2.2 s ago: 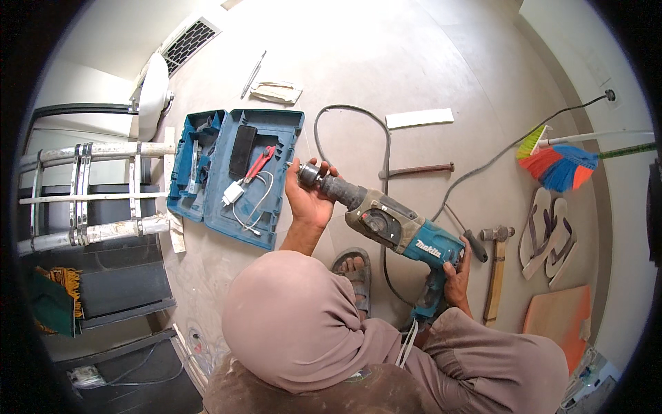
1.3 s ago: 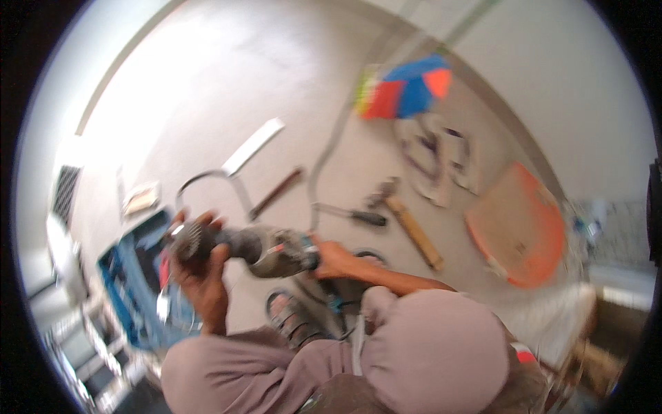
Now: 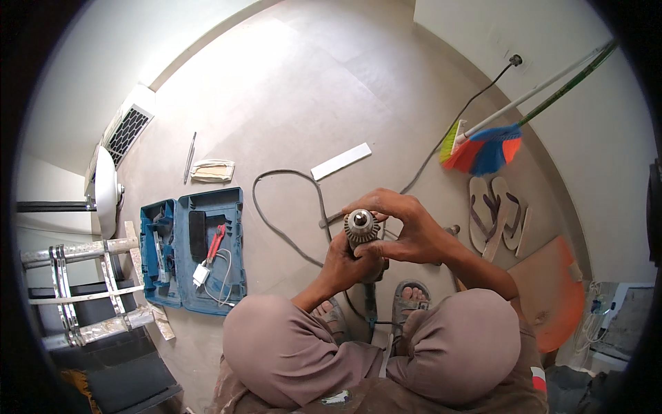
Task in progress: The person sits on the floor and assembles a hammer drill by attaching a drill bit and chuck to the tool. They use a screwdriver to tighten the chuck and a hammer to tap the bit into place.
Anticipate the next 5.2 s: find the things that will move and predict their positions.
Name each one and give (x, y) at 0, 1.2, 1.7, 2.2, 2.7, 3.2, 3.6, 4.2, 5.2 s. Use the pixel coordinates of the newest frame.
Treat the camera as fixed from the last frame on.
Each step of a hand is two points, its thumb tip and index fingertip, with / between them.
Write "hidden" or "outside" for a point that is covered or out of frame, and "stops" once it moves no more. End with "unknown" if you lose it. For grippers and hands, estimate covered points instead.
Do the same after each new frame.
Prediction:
teal Makita hammer drill: (368, 265) (373, 243) (380, 250) (326, 264) (312, 255) (306, 255) (313, 252) stops
metal drill chuck with adapter shank: (361, 225) (377, 217) (546, 165) (404, 211) (410, 215) (411, 213) (370, 245) (367, 278) (374, 244)
left hand: (379, 247)/(378, 219) (389, 241)/(378, 211) (395, 246)/(387, 229) (266, 234)/(274, 231) (257, 222)/(266, 223) (263, 236)/(261, 231) (377, 261)/(370, 226) (371, 288)/(376, 269) (372, 246)/(364, 240)
right hand: (362, 252)/(347, 211) (371, 251)/(356, 219) (572, 177)/(530, 150) (423, 198)/(396, 205) (432, 203)/(393, 213) (425, 205)/(399, 205) (370, 256)/(382, 231) (358, 289)/(367, 272) (362, 240)/(378, 243)

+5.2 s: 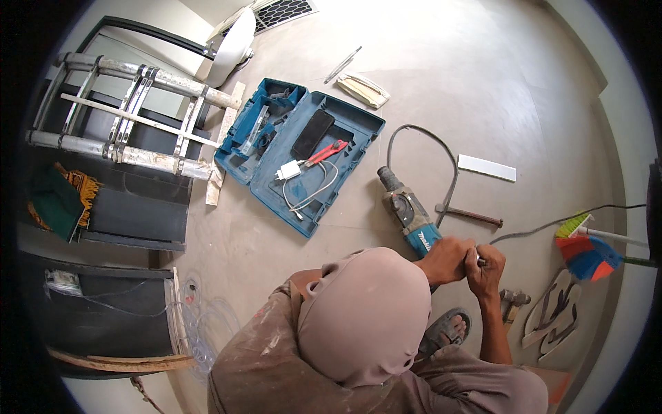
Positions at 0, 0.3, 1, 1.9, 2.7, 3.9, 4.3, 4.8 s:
metal drill chuck with adapter shank: (475, 260) (462, 281) (425, 231) (435, 241) (449, 267) (444, 238) (485, 239) (490, 244)
left hand: (470, 260)/(468, 250) (451, 296)/(447, 290) (419, 208)/(437, 233) (427, 216)/(439, 248) (455, 282)/(456, 258) (463, 242)/(452, 235) (468, 264)/(482, 236) (502, 263)/(486, 250)
right hand: (470, 250)/(479, 262) (457, 275)/(461, 281) (485, 278)/(459, 297) (485, 279)/(463, 295) (487, 278)/(473, 289) (475, 272)/(468, 266) (489, 254)/(471, 247) (495, 275)/(487, 261)

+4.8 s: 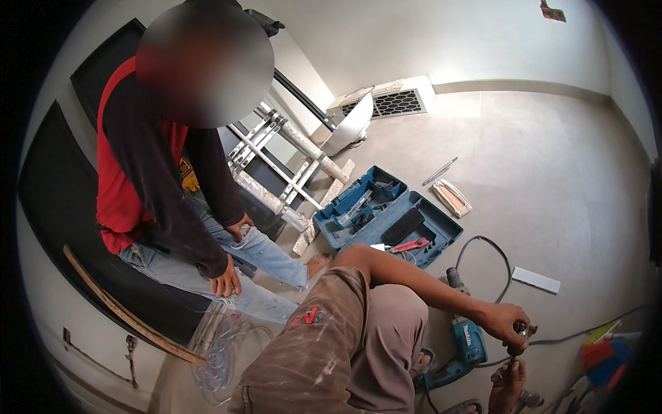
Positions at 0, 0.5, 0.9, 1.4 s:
left hand: (522, 349)/(513, 340) (518, 340)/(523, 329) (515, 341)/(514, 332) (514, 336)/(511, 331)
right hand: (517, 366)/(514, 355) (507, 355)/(504, 349) (506, 355)/(501, 349) (539, 341)/(539, 334)

